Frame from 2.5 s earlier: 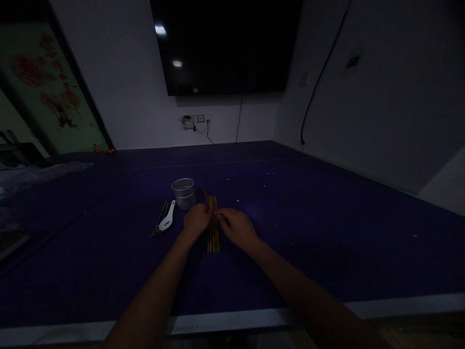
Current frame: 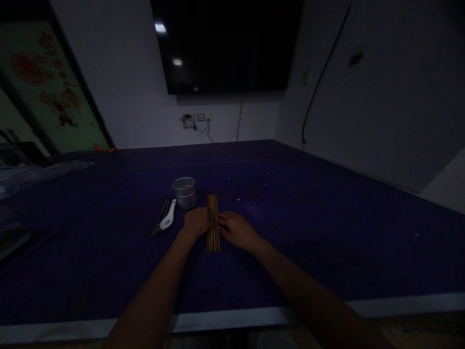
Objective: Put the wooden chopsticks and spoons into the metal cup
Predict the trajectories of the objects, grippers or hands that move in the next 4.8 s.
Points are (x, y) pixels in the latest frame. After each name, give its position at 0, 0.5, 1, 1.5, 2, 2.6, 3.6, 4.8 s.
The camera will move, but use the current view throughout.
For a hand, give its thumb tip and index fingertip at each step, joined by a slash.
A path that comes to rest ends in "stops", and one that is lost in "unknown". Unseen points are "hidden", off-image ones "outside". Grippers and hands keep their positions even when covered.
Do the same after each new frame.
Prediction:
right hand: (218, 229)/(212, 227) (218, 228)/(211, 223) (217, 228)/(212, 224) (216, 228)/(214, 225) (219, 225)/(219, 225) (223, 228)/(221, 227) (226, 225)/(226, 227) (217, 225)/(218, 226)

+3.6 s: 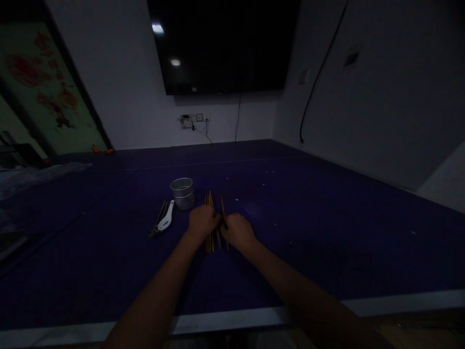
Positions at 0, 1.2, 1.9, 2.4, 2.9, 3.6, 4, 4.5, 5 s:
left hand: (217, 215)/(211, 217) (208, 210)/(203, 216) stops
right hand: (225, 226)/(225, 228) (216, 225)/(217, 226) (215, 227)/(217, 225) (214, 227)/(217, 224) (215, 226)/(216, 222) stops

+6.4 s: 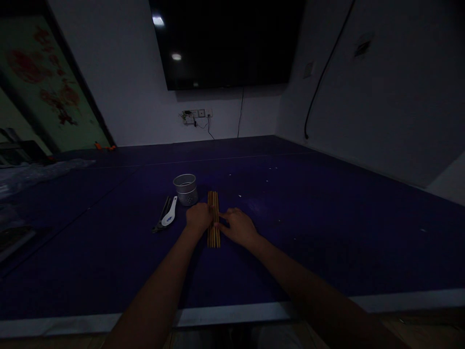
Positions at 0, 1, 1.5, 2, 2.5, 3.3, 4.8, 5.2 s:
white ceramic spoon: (170, 213) (174, 203) (174, 202) (186, 182) (221, 207) (230, 211) (226, 216) (226, 216)
left hand: (212, 207)/(206, 212) (176, 203)/(167, 203) (175, 204)/(169, 206) (191, 181)/(186, 182) (222, 194)/(220, 200) (223, 210)/(206, 214) stops
right hand: (215, 224)/(218, 219) (231, 205)/(231, 208) (237, 199)/(238, 206) (234, 198)/(232, 198) (224, 208)/(218, 205) (235, 210)/(231, 213) (231, 215)/(230, 220) (230, 215)/(229, 218)

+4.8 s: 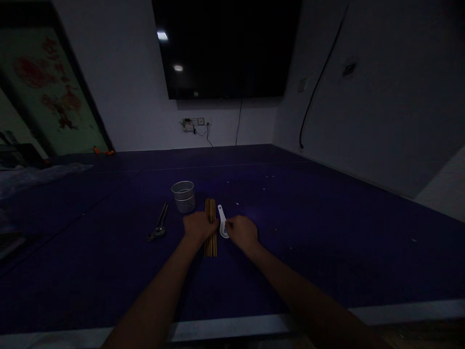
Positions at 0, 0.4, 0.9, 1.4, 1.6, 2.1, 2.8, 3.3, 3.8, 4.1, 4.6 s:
bunch of metal spoons: (160, 224) (160, 224) (160, 224) (160, 224) (160, 224) (160, 224) (165, 217) (162, 219) (163, 216) (163, 214) (152, 204)
left hand: (219, 219)/(205, 221) (219, 218)/(205, 221) (218, 218)/(205, 222) (217, 218)/(206, 221) (217, 217)/(206, 222) (211, 210)/(202, 217) (171, 210)/(155, 215) (168, 216)/(155, 220) unknown
right hand: (228, 223)/(227, 228) (227, 223)/(226, 226) (225, 223)/(224, 225) (225, 223)/(223, 225) (225, 223)/(223, 225) (224, 222)/(223, 220) (239, 208)/(238, 204) stops

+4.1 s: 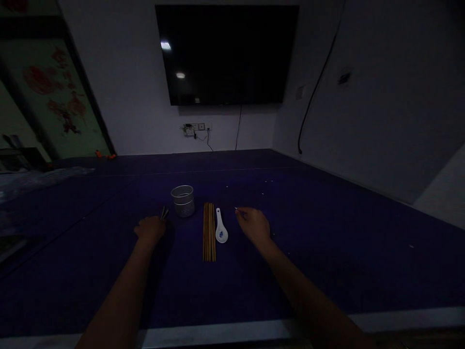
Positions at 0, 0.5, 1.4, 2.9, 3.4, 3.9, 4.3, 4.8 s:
bunch of metal spoons: (162, 218) (152, 208) (223, 214) (234, 220) (233, 222) stops
left hand: (164, 222)/(157, 223) (153, 209)/(148, 212) (226, 205)/(225, 215) (214, 217)/(206, 214) (215, 220)/(207, 218) stops
right hand: (237, 212)/(236, 210) (238, 211)/(237, 208) (225, 213)/(223, 214) (234, 224)/(234, 221) (233, 225)/(231, 223) (233, 225)/(231, 223) stops

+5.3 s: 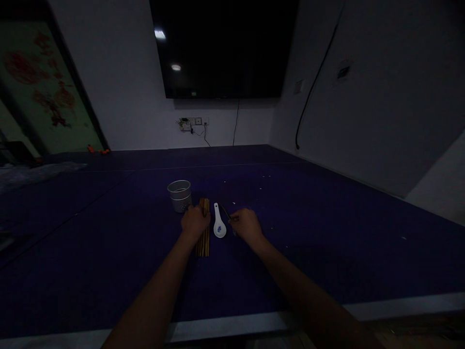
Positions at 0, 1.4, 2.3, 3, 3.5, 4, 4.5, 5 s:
white ceramic spoon: (219, 223) (215, 218) (209, 207) stops
left hand: (209, 214)/(202, 213) (220, 218)/(210, 218) (221, 218)/(225, 217) (220, 221)/(229, 223) (220, 221)/(229, 222) (222, 222)/(230, 225) (225, 226)/(228, 223) (227, 227)/(230, 221)

